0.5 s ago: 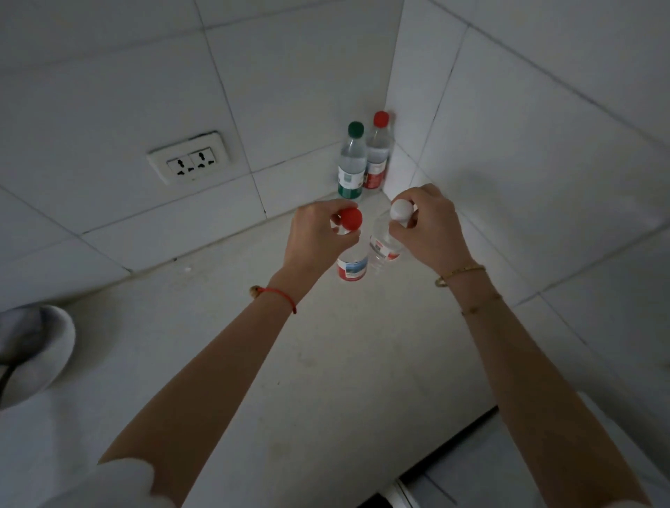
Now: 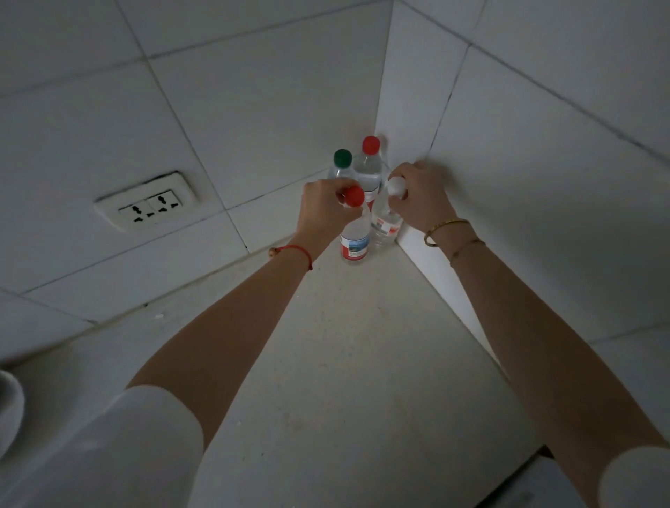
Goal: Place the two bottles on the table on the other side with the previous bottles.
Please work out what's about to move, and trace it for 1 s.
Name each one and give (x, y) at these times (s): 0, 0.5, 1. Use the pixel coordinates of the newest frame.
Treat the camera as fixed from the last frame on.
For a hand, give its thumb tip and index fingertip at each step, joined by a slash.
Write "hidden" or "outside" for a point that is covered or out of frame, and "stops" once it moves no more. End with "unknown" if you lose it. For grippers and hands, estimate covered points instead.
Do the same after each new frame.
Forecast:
red-capped bottle with blue and red label: (355, 228) (357, 213) (358, 216)
white-capped clear bottle: (388, 215) (383, 203) (385, 201)
left hand: (357, 210)/(358, 190) (365, 192)/(365, 170) (368, 199)/(357, 170)
right hand: (395, 200)/(396, 183) (388, 176)/(391, 157) (388, 185)/(399, 159)

